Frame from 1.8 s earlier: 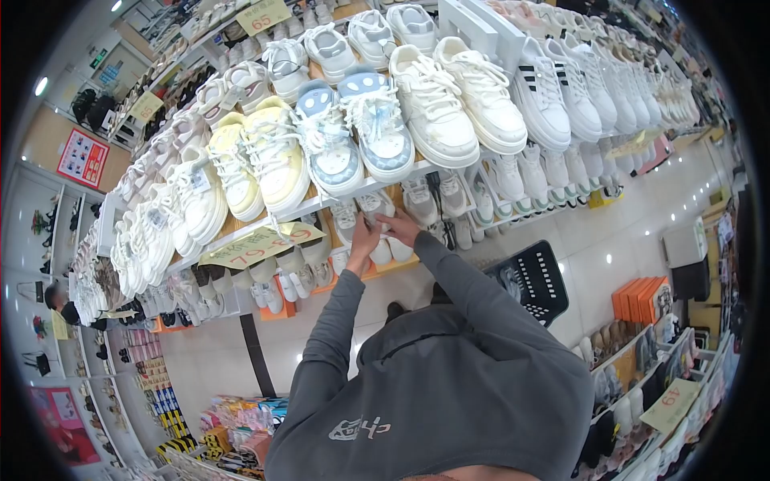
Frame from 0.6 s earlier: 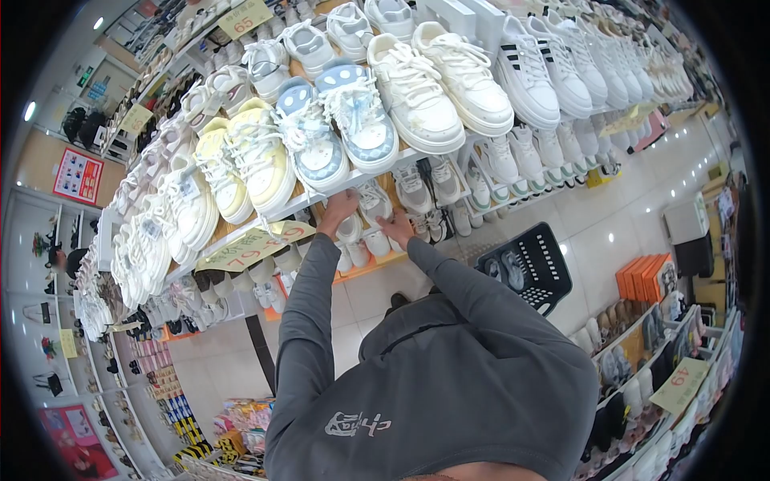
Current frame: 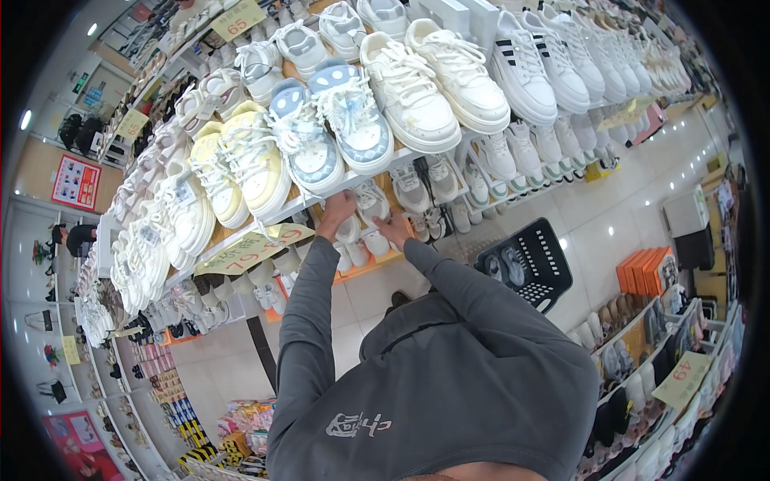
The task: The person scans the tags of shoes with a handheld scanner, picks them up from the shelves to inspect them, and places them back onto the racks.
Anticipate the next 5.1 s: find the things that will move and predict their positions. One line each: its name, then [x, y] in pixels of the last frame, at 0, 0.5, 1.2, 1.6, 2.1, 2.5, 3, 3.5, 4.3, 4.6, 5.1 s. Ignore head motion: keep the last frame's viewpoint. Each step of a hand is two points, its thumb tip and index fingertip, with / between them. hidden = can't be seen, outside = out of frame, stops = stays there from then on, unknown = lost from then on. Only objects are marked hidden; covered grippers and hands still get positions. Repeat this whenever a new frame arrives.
black handheld barcode scanner: hidden hidden hidden hidden hidden [404, 194] [370, 258] [356, 263] [345, 269] [342, 276] [348, 266]
black plastic shopping basket: [528, 266] [528, 266] [528, 266] [528, 266] [528, 266] [528, 266] [528, 266] [528, 266] [493, 278] [502, 277] [499, 273]
left hand: [352, 192]/[349, 193] [355, 201]/[350, 184] [397, 281]/[397, 275] [395, 284]/[394, 277] [401, 270]/[401, 260] [401, 252]/[396, 238] [386, 263]/[389, 256] [372, 269]/[377, 264] [360, 276]/[363, 272] [357, 286]/[359, 280] [361, 277]/[363, 275]
right hand: [374, 218]/[386, 209] [383, 226]/[392, 215] [429, 191]/[428, 187] [410, 151]/[407, 136] [411, 154]/[412, 141] [406, 211]/[416, 204] [390, 281]/[380, 261] [379, 287]/[372, 270] [463, 267]/[474, 250] [480, 293]/[497, 281] [479, 285]/[493, 282]

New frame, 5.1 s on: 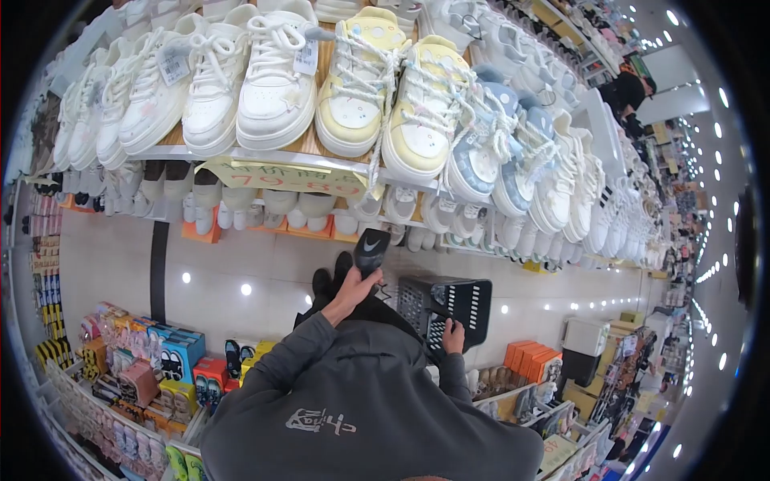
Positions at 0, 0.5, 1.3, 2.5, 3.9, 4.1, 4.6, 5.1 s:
black handheld barcode scanner: [371, 253] [383, 242] [361, 246] [324, 262] [284, 224] [283, 214] [303, 182] [308, 175]
black plastic shopping basket: [448, 310] [448, 311] [421, 308] [407, 314] [387, 314] stops
left hand: [381, 271]/[380, 270] [387, 265]/[385, 254] [359, 267]/[363, 250] [329, 285]/[332, 274] [298, 242]/[299, 237] [292, 234]/[294, 224] [262, 259]/[273, 250] [241, 257]/[251, 251]
right hand: [448, 319]/[455, 321] [447, 308]/[447, 312] [400, 298]/[400, 299] [386, 295]/[384, 300] [278, 271]/[296, 254] [279, 253]/[294, 239] [294, 194]/[308, 192] [290, 168]/[301, 162]

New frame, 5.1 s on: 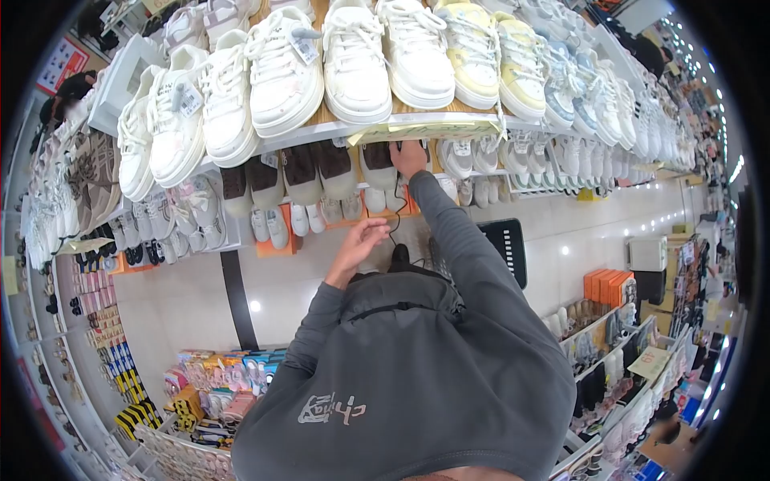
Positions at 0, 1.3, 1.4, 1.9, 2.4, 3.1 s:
white lace-up sneaker with tag: [417, 57] [417, 57] [417, 57] [417, 57] [419, 58] [455, 68]
left hand: [382, 228]/[386, 222] [374, 230]/[380, 208] [375, 214]/[386, 187] [430, 16]/outside [443, 12]/[408, 2] [477, 101]/[437, 42]
right hand: [391, 143]/[398, 136] [416, 208]/[413, 195] [418, 203]/[412, 187] [467, 140]/[463, 118] [458, 87]/[432, 75] [461, 151]/[479, 112]

